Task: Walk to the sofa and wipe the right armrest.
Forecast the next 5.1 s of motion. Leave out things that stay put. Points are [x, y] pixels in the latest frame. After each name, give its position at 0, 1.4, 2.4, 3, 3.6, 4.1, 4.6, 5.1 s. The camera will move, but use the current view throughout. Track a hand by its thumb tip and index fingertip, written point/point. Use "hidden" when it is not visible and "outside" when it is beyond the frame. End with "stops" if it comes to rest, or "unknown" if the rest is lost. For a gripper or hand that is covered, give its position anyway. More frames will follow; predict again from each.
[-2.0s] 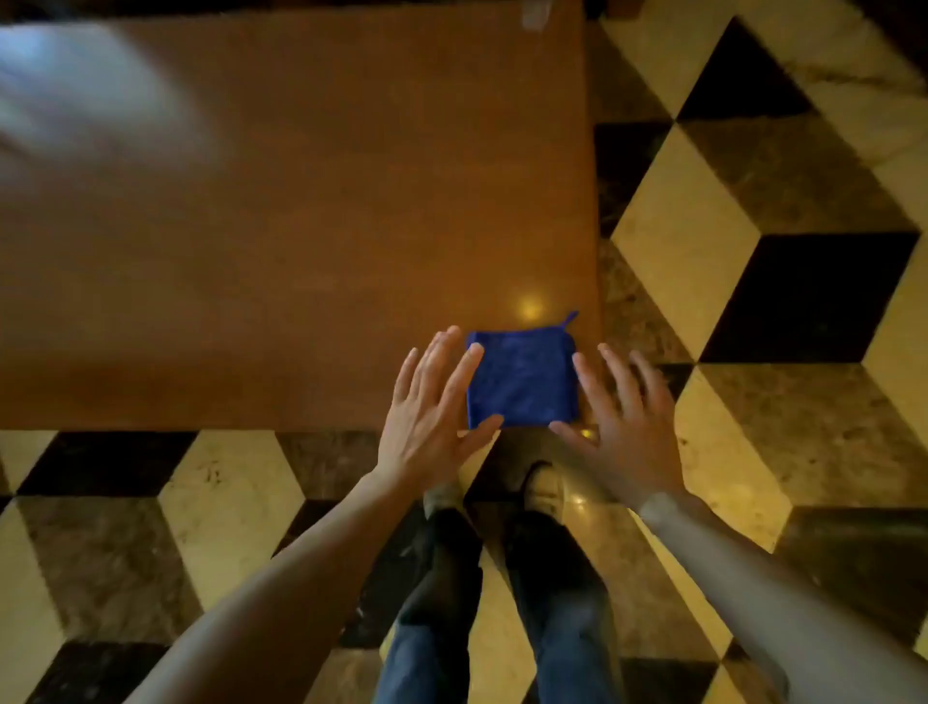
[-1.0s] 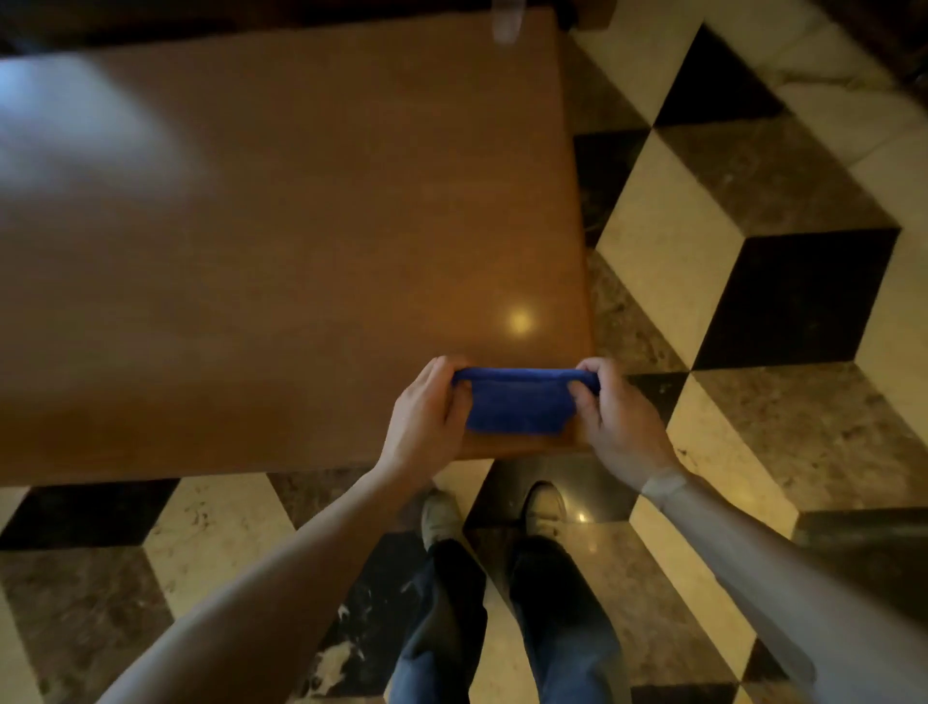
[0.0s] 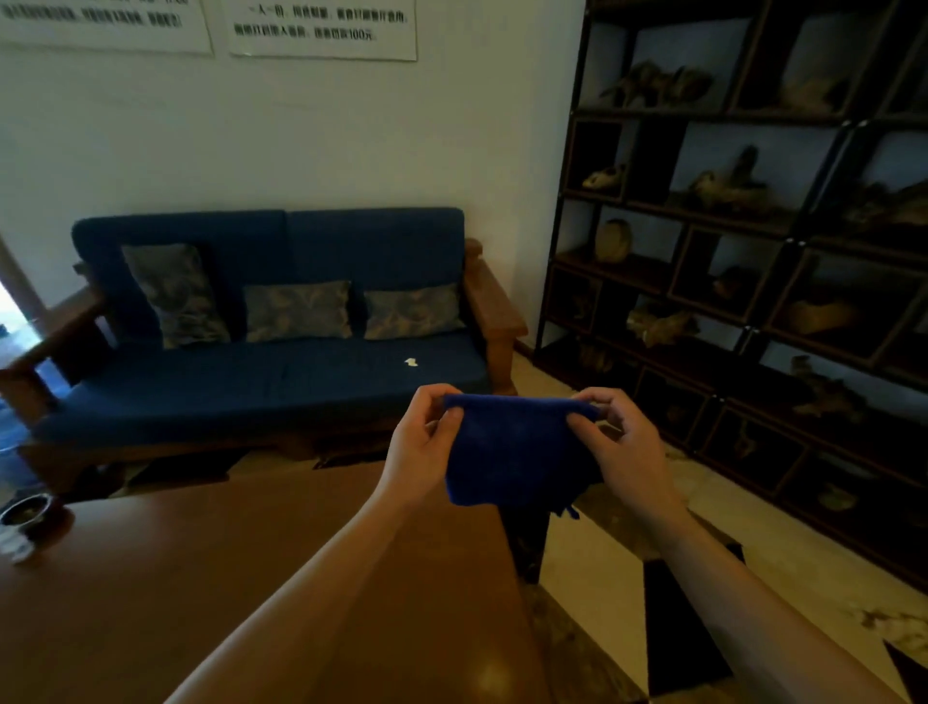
blue cloth: [519, 451] [826, 372] [620, 269] [587, 244] [534, 225] [526, 225] [515, 245] [510, 309]
left hand: [456, 412]/[460, 395] [747, 339]/[761, 325] [578, 259]/[578, 251] [555, 236]/[556, 231] [508, 217]/[508, 214] [503, 218]/[503, 216] [493, 242]/[494, 241] [489, 306]/[488, 308]
right hand: [573, 412]/[570, 400] [857, 340]/[860, 328] [640, 251]/[640, 244] [600, 230]/[599, 225] [547, 215]/[546, 211] [537, 214]/[537, 210] [523, 239]/[522, 237] [517, 305]/[517, 303]

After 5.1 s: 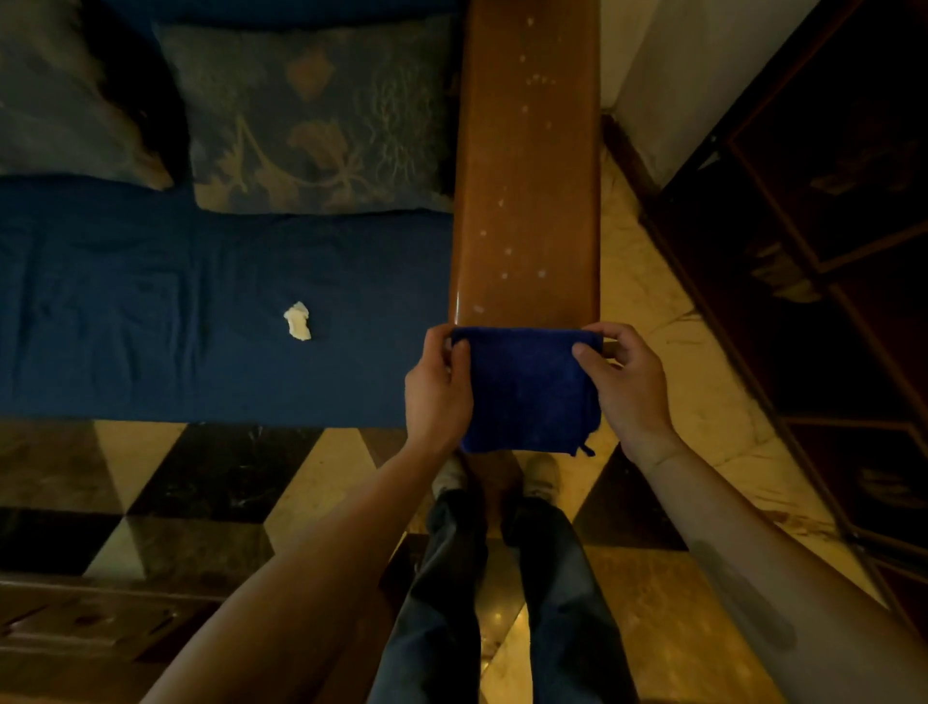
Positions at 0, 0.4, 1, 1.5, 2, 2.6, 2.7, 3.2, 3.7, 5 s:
blue cloth: [528, 389] [520, 371] [505, 237] [565, 208] [512, 307] [498, 233] [500, 109] [515, 111] [518, 197] [571, 32]
left hand: [456, 335]/[459, 323] [531, 375]/[520, 327] [528, 263]/[521, 215] [604, 220]/[610, 196] [531, 285]/[531, 242] [509, 204]/[499, 168] [512, 97]/[494, 66] [543, 87]/[544, 51] [537, 236]/[560, 200] [609, 25]/[609, 18]
right hand: [576, 339]/[579, 325] [562, 315]/[580, 295] [582, 282]/[594, 268] [629, 265]/[635, 247] [556, 250]/[559, 215] [540, 182]/[565, 156] [539, 184]/[565, 157] [518, 188]/[557, 130] [538, 171]/[566, 129] [611, 46]/[646, 23]

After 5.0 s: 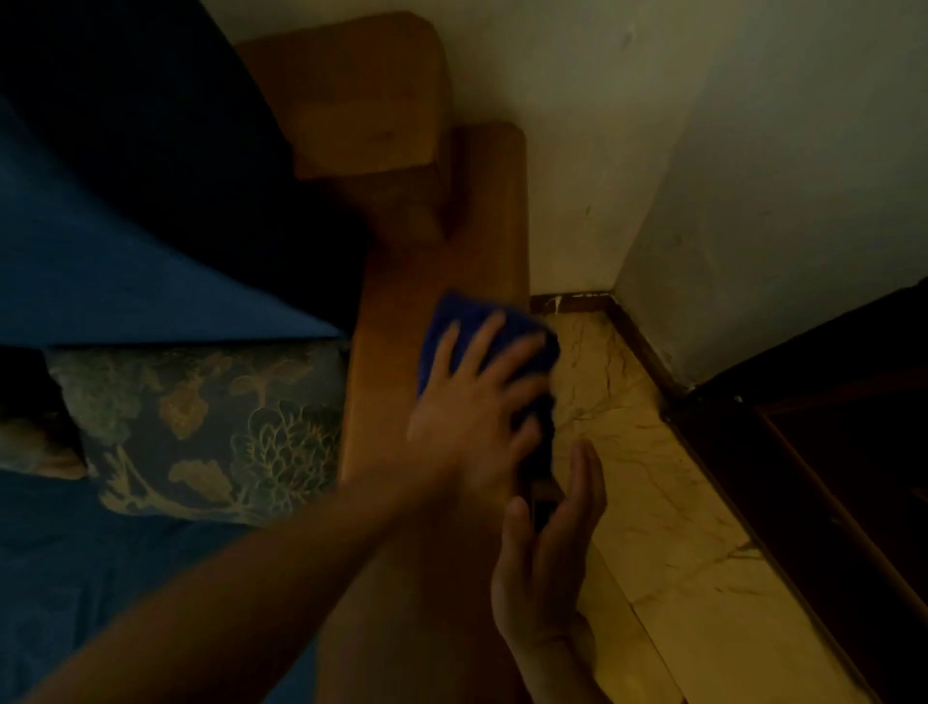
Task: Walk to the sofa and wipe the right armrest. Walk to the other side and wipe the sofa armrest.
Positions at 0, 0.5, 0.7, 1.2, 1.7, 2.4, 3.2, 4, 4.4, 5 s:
blue cloth: [489, 380] [507, 450] outside outside outside hidden hidden hidden hidden hidden
left hand: [539, 382]/[546, 347] [558, 509]/[551, 471] outside outside outside unknown
right hand: [521, 491]/[580, 437] [639, 509]/[674, 469] [534, 636]/[568, 540] outside outside unknown

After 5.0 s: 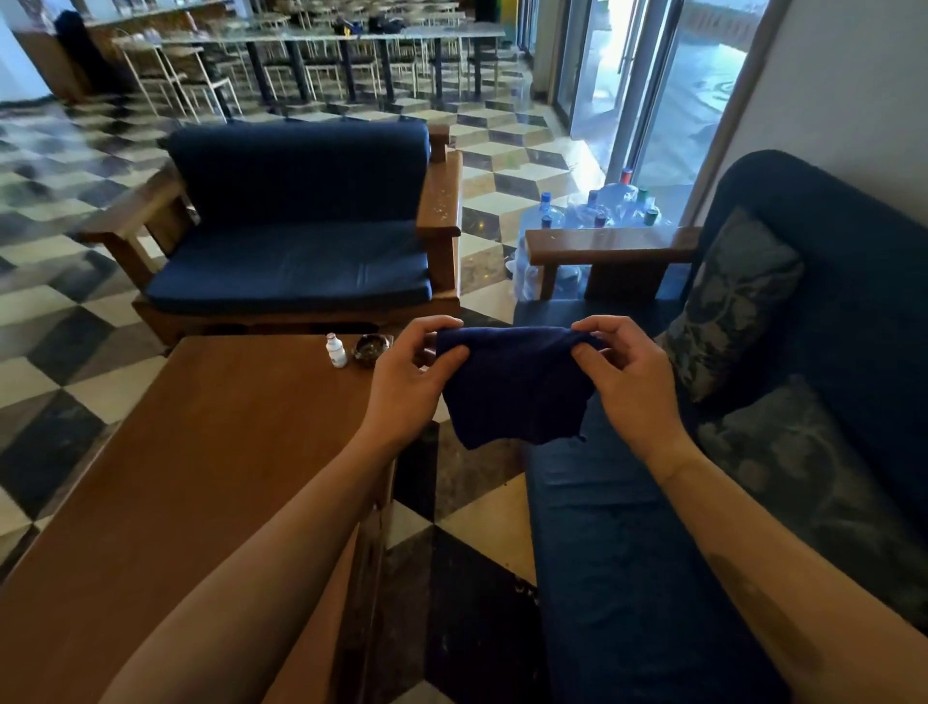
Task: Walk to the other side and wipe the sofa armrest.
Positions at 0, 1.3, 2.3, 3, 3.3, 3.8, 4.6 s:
blue cloth: [516, 383] [454, 188] [463, 122] [519, 104] [558, 104] [588, 115] [540, 216]
left hand: [458, 349]/[457, 323] [428, 166]/[430, 156] [447, 109]/[447, 101] [509, 90]/[512, 84] [550, 92]/[552, 82] [590, 105]/[591, 95] [551, 210]/[555, 207]
right hand: [575, 343]/[574, 326] [487, 171]/[486, 160] [488, 113]/[483, 100] [545, 96]/[542, 85] [581, 97]/[582, 89] [608, 111]/[611, 107] [557, 222]/[560, 219]

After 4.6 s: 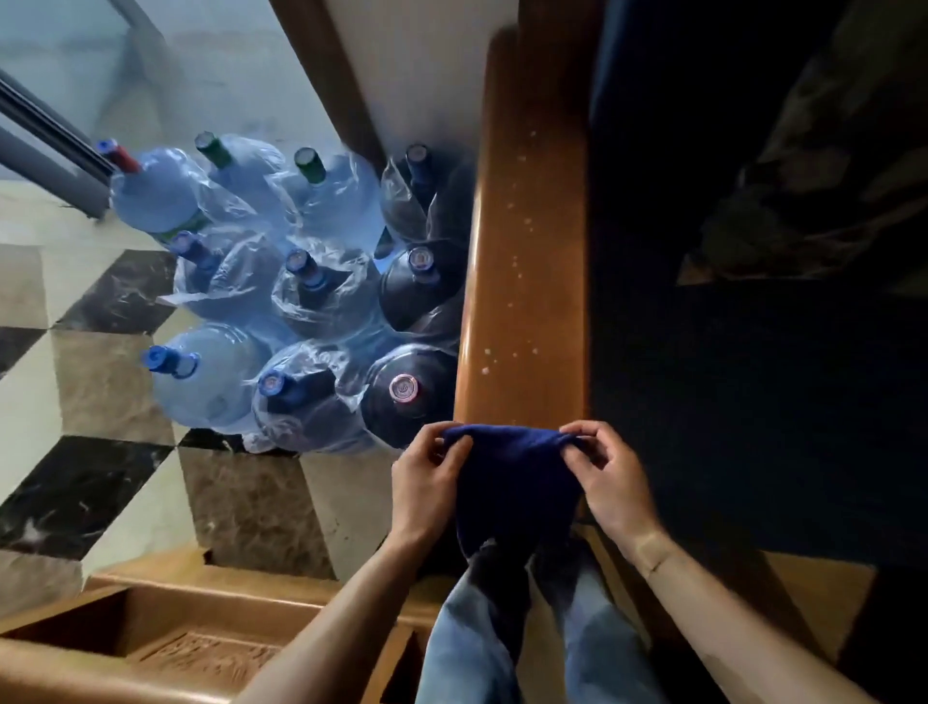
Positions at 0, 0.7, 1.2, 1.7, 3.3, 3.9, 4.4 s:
blue cloth: [516, 483] [509, 336] [521, 390] [523, 360] [504, 112] [540, 368] [552, 476]
left hand: [466, 433]/[467, 421] [547, 342]/[536, 302] [548, 385]/[555, 342] [547, 386]/[565, 343] [518, 114]/[518, 102] [584, 375]/[587, 334] [572, 539]/[584, 512]
right hand: [564, 440]/[560, 429] [572, 378]/[573, 352] [590, 338]/[587, 321] [559, 278]/[552, 262] [514, 333]/[496, 312] [566, 254]/[552, 250] [572, 310]/[562, 296]

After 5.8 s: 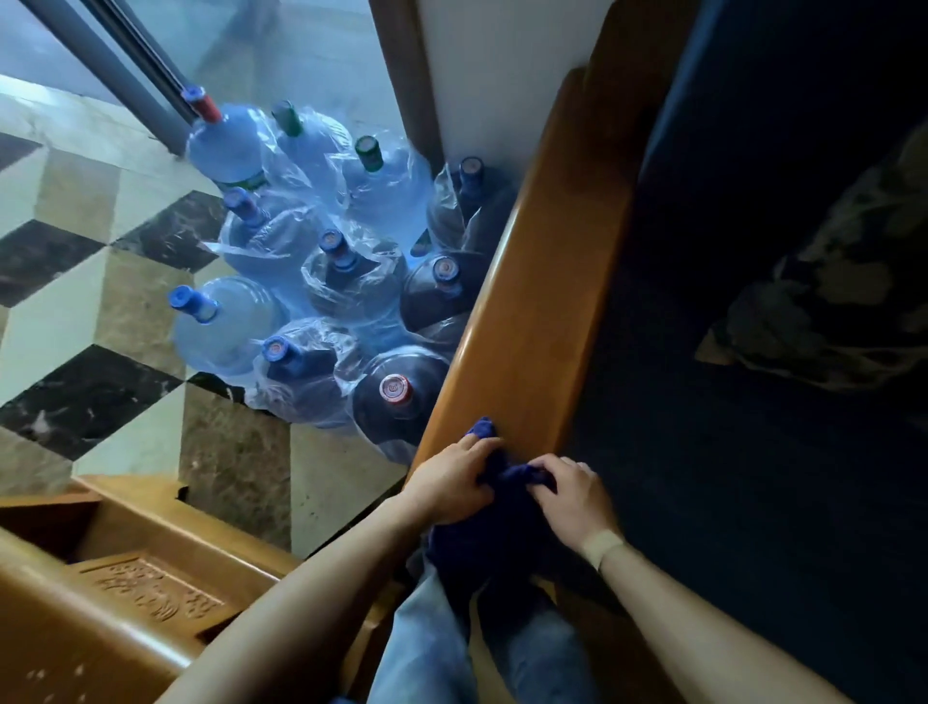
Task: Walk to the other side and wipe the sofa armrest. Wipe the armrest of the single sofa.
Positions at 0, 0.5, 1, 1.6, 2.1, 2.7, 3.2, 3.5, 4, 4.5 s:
blue cloth: [493, 508] [394, 491] outside outside outside outside outside outside outside [161, 651]
left hand: [483, 488]/[498, 440] [373, 537]/[363, 474] outside outside outside outside outside outside outside [187, 654]/[194, 640]
right hand: [528, 483]/[522, 472] [429, 438]/[417, 431] outside outside outside outside outside outside/[194, 694] outside outside

